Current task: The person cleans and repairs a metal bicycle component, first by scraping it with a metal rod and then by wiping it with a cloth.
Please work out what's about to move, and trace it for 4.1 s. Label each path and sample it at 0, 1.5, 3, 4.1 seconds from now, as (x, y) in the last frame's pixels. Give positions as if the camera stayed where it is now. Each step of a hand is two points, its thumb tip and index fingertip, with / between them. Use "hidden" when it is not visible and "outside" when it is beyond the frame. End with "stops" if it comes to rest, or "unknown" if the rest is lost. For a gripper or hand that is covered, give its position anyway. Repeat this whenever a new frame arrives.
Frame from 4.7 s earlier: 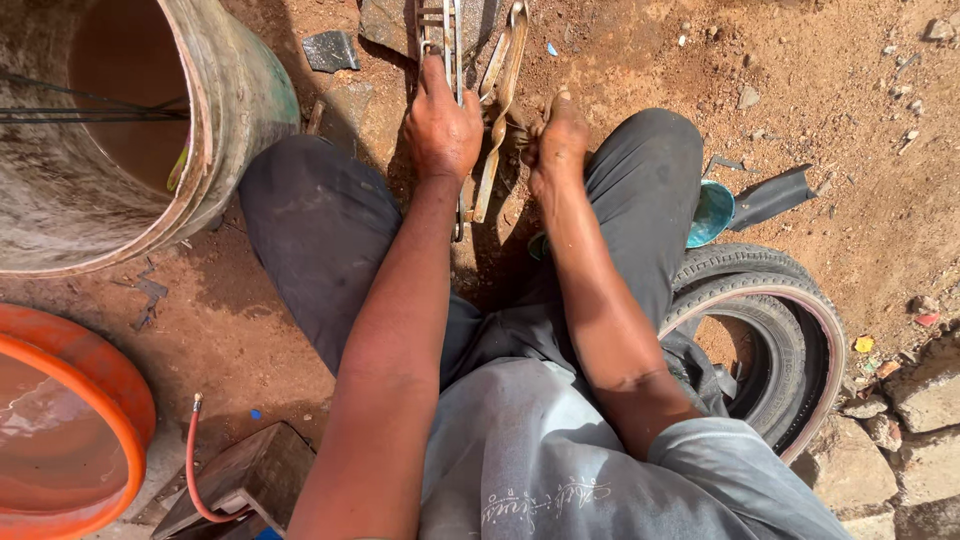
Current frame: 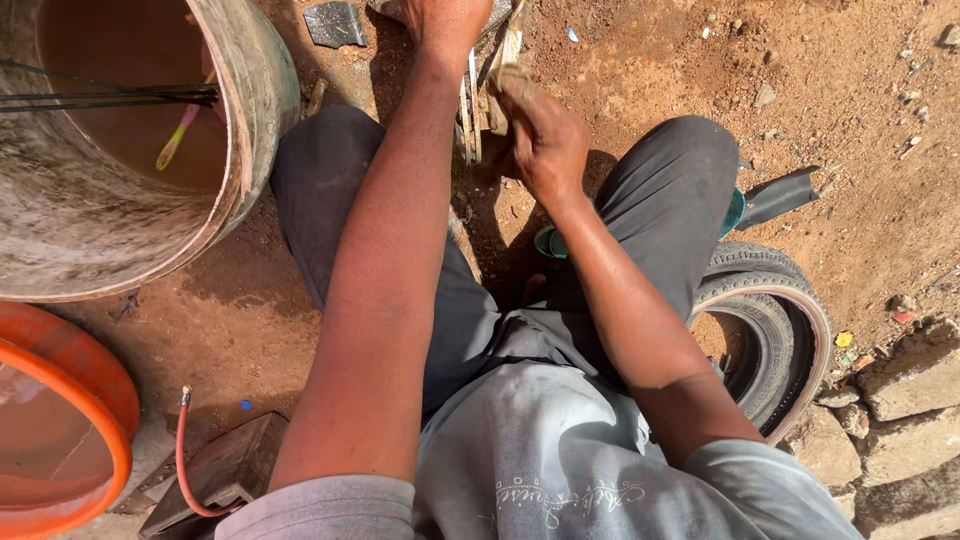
metal bicycle stand with twisted bars: (483, 45) (490, 20) (483, 22) (480, 30)
dirty brown cloth: (509, 93) (525, 118) (504, 92) (522, 21)
right hand: (516, 104)/(505, 81) (491, 138)/(497, 98) (500, 136)/(502, 93) (526, 37)/(533, 0)

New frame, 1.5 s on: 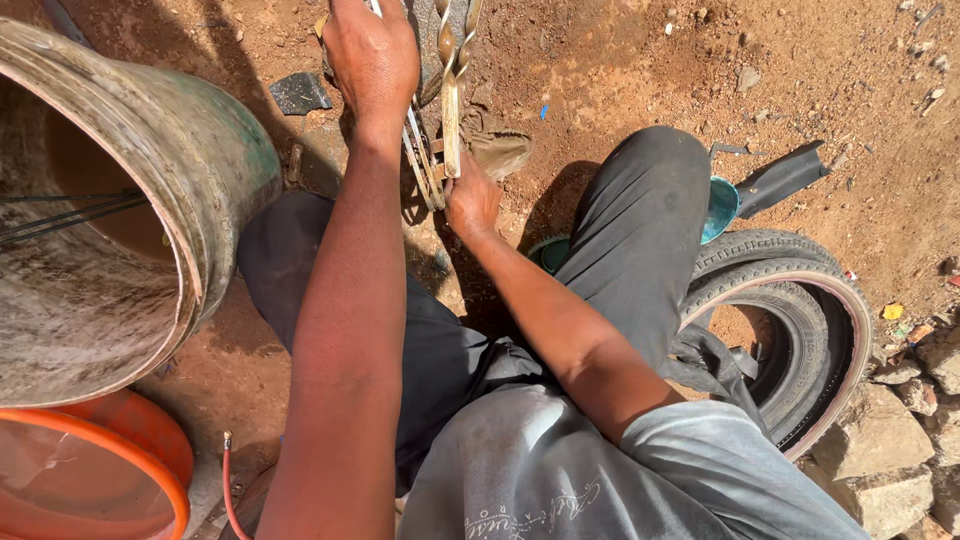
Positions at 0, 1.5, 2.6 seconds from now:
dirty brown cloth: (494, 147) (469, 125) (473, 55)
right hand: (463, 171)/(462, 132) (472, 168)/(466, 126) (479, 70)/(480, 33)

